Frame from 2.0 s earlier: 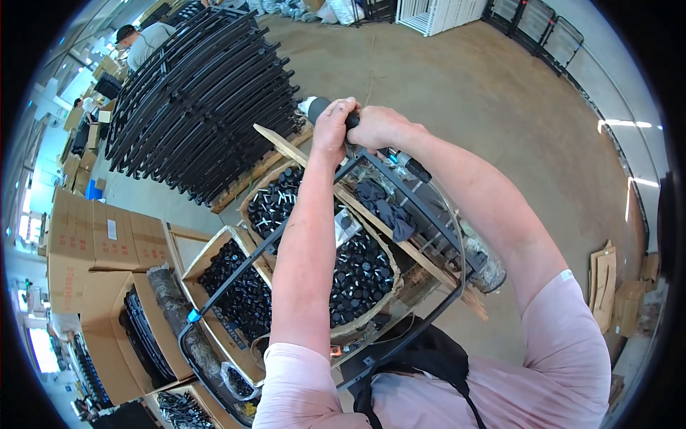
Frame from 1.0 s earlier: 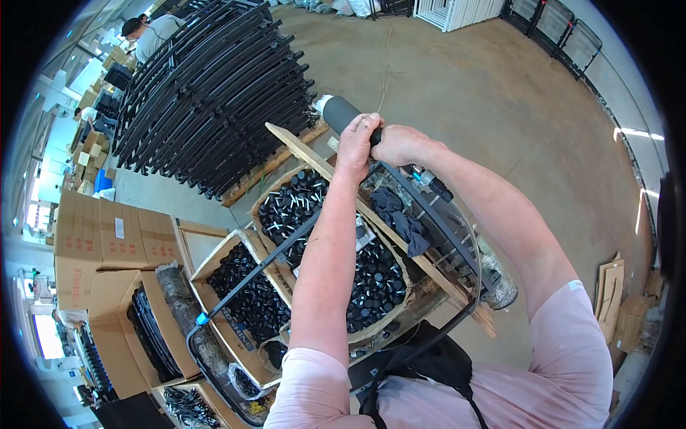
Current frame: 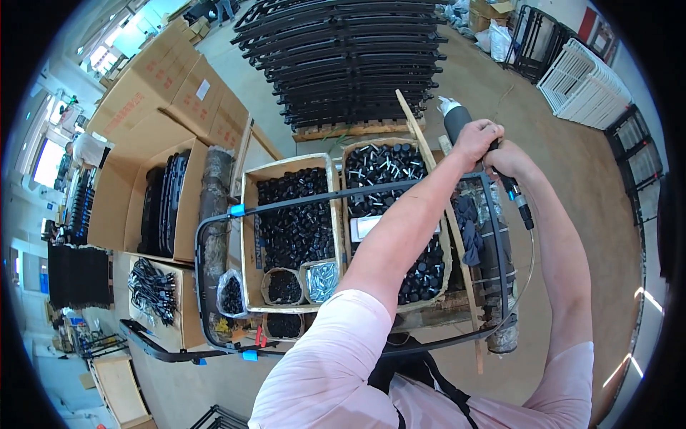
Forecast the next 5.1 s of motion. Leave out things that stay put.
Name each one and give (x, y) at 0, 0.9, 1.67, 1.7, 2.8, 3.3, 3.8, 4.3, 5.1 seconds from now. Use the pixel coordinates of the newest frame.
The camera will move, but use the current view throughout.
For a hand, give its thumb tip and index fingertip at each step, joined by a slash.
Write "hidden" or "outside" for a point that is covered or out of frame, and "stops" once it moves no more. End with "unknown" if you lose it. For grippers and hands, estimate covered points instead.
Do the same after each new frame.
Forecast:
black pneumatic drill: (494, 148) (346, 166) (348, 171) (348, 171) (381, 326) (366, 375) stops
left hand: (502, 130)/(502, 136) (348, 142)/(353, 148) (347, 149)/(354, 152) (348, 149)/(355, 152) (392, 309)/(396, 309) (374, 365)/(377, 361) (366, 368)/(368, 364) stops
right hand: (488, 165)/(490, 167) (344, 182)/(356, 191) (344, 189)/(354, 195) (345, 189)/(353, 195) (379, 342)/(399, 338) (367, 388)/(383, 386) (362, 389)/(375, 379) (369, 388)/(380, 370) (367, 387)/(378, 372)

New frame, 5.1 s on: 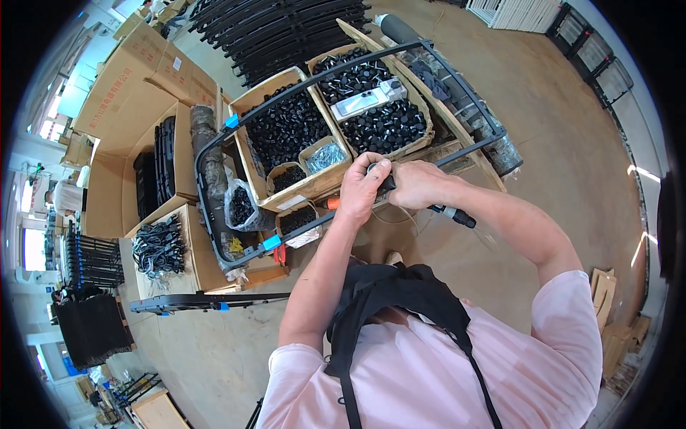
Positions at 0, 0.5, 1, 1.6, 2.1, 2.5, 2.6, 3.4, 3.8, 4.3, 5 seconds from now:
black pneumatic drill: (387, 182) (393, 187) (391, 176) (319, 161) (259, 170) (256, 168) (255, 168) (250, 165) (252, 163) (252, 165) (252, 170)
left hand: (385, 164)/(386, 164) (394, 164)/(394, 166) (394, 157)/(395, 159) (296, 141)/(303, 148) (253, 158)/(255, 172) (249, 156)/(249, 170) (249, 156)/(249, 170) unknown
right hand: (396, 196)/(399, 186) (393, 204)/(394, 192) (402, 194)/(405, 188) (333, 177)/(327, 145) (271, 183)/(260, 161) (264, 180)/(257, 159) (265, 180)/(258, 159) (262, 177)/(256, 154) (262, 175)/(255, 155) (261, 177)/(255, 164) (262, 183)/(257, 168)

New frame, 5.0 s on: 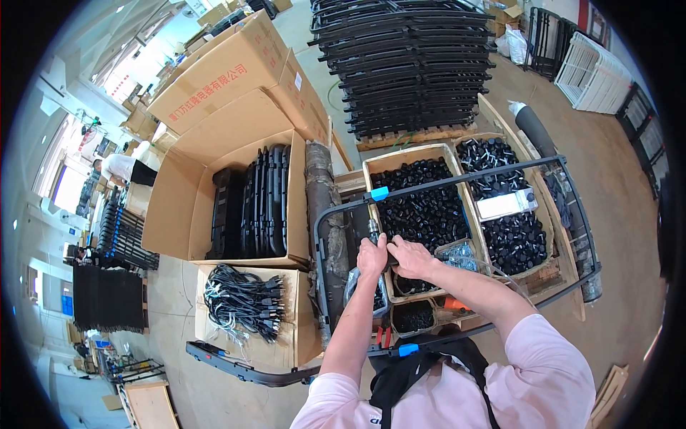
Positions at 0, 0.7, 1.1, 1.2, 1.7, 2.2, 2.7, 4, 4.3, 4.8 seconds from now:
black pneumatic drill: (384, 248) (399, 248) (397, 245) (397, 245) (395, 240) (386, 231) (395, 246) (408, 370) (402, 393) (409, 381)
left hand: (385, 235)/(369, 245) (399, 233)/(383, 244) (397, 230)/(380, 241) (397, 229)/(381, 240) (395, 226)/(379, 236) (390, 223)/(370, 232) (398, 232)/(379, 241) (409, 361)/(405, 361) (398, 381)/(399, 383) (407, 370)/(406, 373)
right hand: (395, 268)/(393, 251) (411, 265)/(410, 244) (409, 263)/(409, 242) (409, 262)/(409, 239) (407, 258)/(406, 232) (399, 254)/(395, 238) (406, 261)/(401, 245) (422, 386)/(418, 366) (414, 404)/(408, 385) (413, 399)/(416, 377)

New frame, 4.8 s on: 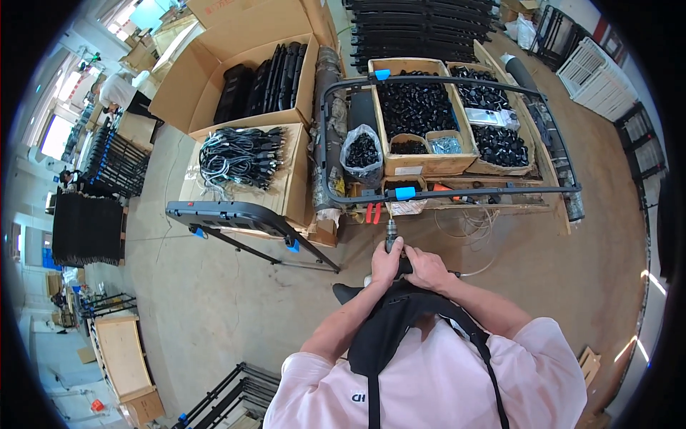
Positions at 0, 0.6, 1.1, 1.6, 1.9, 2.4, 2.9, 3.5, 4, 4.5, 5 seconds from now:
black pneumatic drill: (400, 255) (404, 250) (403, 249) (404, 250) (403, 249) (407, 260) (422, 254) (422, 247) (422, 245) (419, 250) (421, 262)
left hand: (398, 240)/(396, 249) (396, 235)/(393, 245) (396, 231)/(390, 241) (396, 228)/(390, 238) (397, 230)/(390, 239) (399, 240)/(395, 249) (409, 235)/(406, 245) (409, 229)/(403, 240) (409, 224)/(403, 236) (413, 232)/(408, 241) (418, 254)/(414, 261)
right hand: (405, 278)/(408, 249) (409, 272)/(410, 249) (405, 268)/(406, 241) (406, 267)/(406, 249) (408, 267)/(405, 249) (409, 278)/(410, 257) (418, 273)/(419, 245) (418, 268)/(421, 237) (419, 264)/(419, 242) (423, 270)/(422, 253) (428, 289)/(425, 266)

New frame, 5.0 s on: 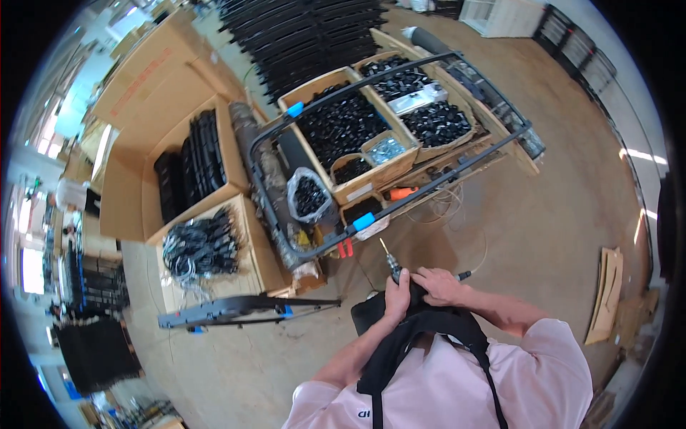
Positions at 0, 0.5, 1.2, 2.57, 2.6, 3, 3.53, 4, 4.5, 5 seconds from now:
black pneumatic drill: (407, 283) (474, 206) (472, 181) (481, 142) stops
black threaded knob: hidden hidden hidden hidden hidden (506, 132) (529, 135) (528, 136) (527, 138) (531, 146)
left hand: (403, 268)/(402, 275) (448, 192)/(445, 189) (427, 153)/(421, 149) (444, 56)/(444, 54) (444, 56)/(444, 53) (447, 57)/(449, 53) (441, 52)/(445, 52) (449, 56)/(448, 54) stops
right hand: (426, 295)/(414, 277) (480, 218)/(483, 199) (483, 181)/(481, 169) (489, 132)/(484, 129) (490, 133)/(486, 130) (510, 137)/(507, 130) (531, 138)/(530, 134) (527, 136)/(531, 136) (526, 135)/(532, 136) (531, 151)/(538, 148)

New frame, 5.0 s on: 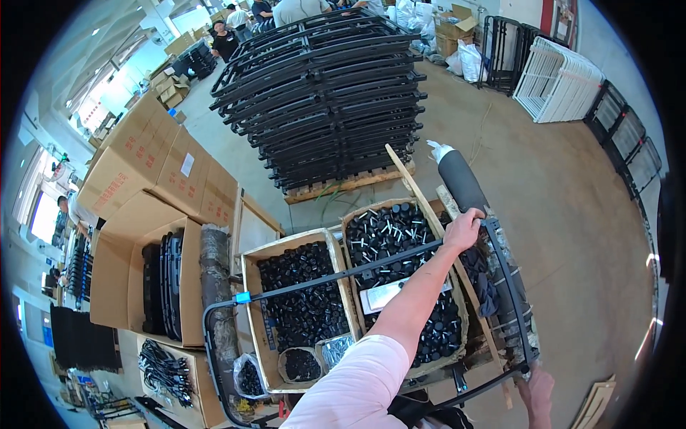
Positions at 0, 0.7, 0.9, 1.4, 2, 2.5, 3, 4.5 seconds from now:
left hand: (482, 223)/(482, 217) (490, 229)/(489, 221) (484, 225)/(485, 218) (486, 226)/(486, 214) (471, 208)/(455, 191) (443, 208)/(433, 192) (440, 198)/(427, 196) (481, 233)/(471, 223)
right hand: (521, 381)/(534, 375) (526, 385)/(534, 379) (522, 382)/(532, 376) (524, 368)/(533, 369) (524, 365)/(531, 369) (519, 367)/(526, 371) stops

